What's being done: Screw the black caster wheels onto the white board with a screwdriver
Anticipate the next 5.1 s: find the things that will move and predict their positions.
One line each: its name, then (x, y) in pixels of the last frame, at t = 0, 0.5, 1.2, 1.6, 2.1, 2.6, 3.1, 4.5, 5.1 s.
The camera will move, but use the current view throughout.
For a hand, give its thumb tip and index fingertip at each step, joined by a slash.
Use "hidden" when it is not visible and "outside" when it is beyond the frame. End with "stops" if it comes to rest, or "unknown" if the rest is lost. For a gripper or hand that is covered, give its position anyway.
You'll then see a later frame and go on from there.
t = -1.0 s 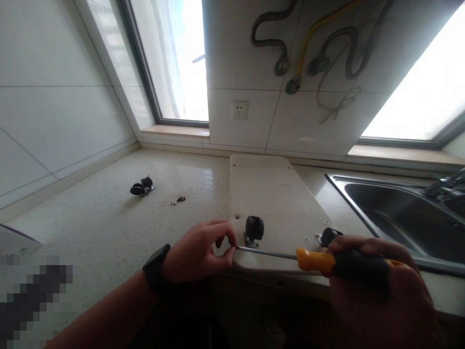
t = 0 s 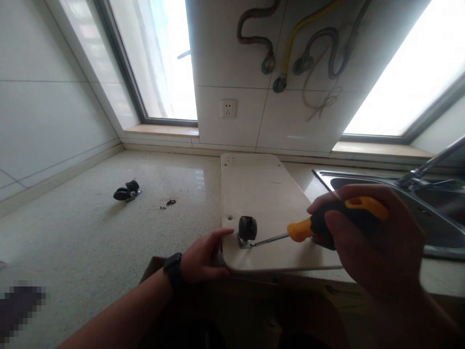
yellow and black screwdriver: (311, 227) (296, 220) (278, 211) (282, 212) (278, 213) (275, 210) (279, 207) (281, 209) (281, 211)
right hand: (323, 210)/(334, 200) (305, 203)/(314, 195) (278, 203)/(279, 176) (281, 203)/(274, 175) (277, 210)/(267, 170) (276, 202)/(265, 170) (280, 199)/(276, 159) (285, 200)/(281, 168) (293, 211)/(281, 165)

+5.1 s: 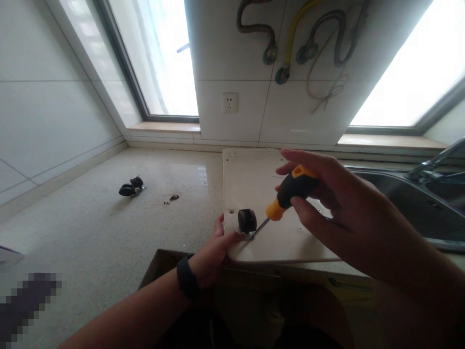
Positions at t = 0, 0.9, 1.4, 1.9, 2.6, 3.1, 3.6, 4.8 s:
right hand: (292, 202)/(280, 156) (279, 190)/(286, 166) (278, 188)/(283, 169) (279, 194)/(281, 168) (288, 203)/(280, 177) (280, 199)/(286, 174) (282, 194)/(284, 169) (281, 194)/(280, 163)

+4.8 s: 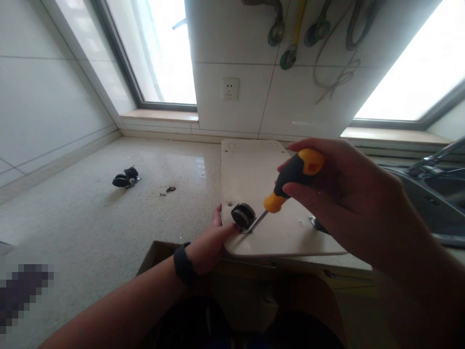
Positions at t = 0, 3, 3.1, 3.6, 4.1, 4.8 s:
yellow and black screwdriver: (280, 195) (278, 172) (269, 170) (264, 172) stops
white board: (260, 192) (271, 195) (272, 197) (282, 206) (289, 213) (288, 213)
right hand: (287, 185)/(288, 150) (282, 139)/(283, 136) (269, 140)/(273, 137) (261, 145)/(266, 141) (259, 146)/(262, 143) (259, 145)/(261, 139)

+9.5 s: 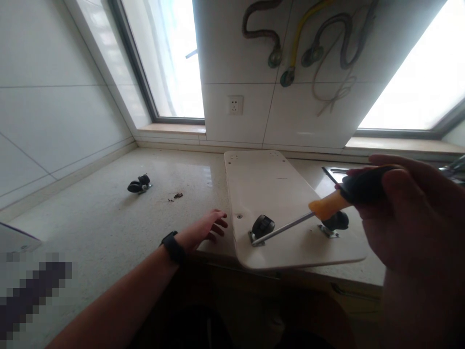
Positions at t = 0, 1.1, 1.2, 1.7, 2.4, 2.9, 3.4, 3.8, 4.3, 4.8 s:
yellow and black screwdriver: hidden (289, 197) (288, 197) (285, 199) (284, 205) (287, 212) (279, 222) (280, 217) (279, 214) (278, 210)
small metal screw: hidden (171, 200) (171, 200) (212, 197) (221, 206) (220, 203) (215, 200) (217, 204) (223, 209) (230, 218)
left hand: (225, 212)/(229, 220) (170, 201)/(170, 201) (171, 200)/(170, 200) (212, 197)/(209, 200) (221, 205)/(215, 210) (221, 201)/(211, 213) (218, 201)/(215, 205) (221, 204)/(218, 206) (223, 211)/(220, 210) (233, 224)/(230, 214)

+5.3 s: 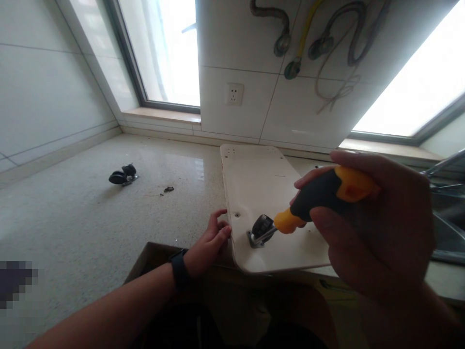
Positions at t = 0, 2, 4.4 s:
yellow and black screwdriver: (302, 211) (286, 210) (290, 208)
small metal screw: (256, 242) (253, 252) (269, 252)
left hand: (231, 225)/(228, 214) (239, 270)/(232, 210) (246, 273)/(235, 213)
right hand: (308, 214)/(335, 153) (276, 194)/(304, 171) (292, 186)/(279, 163)

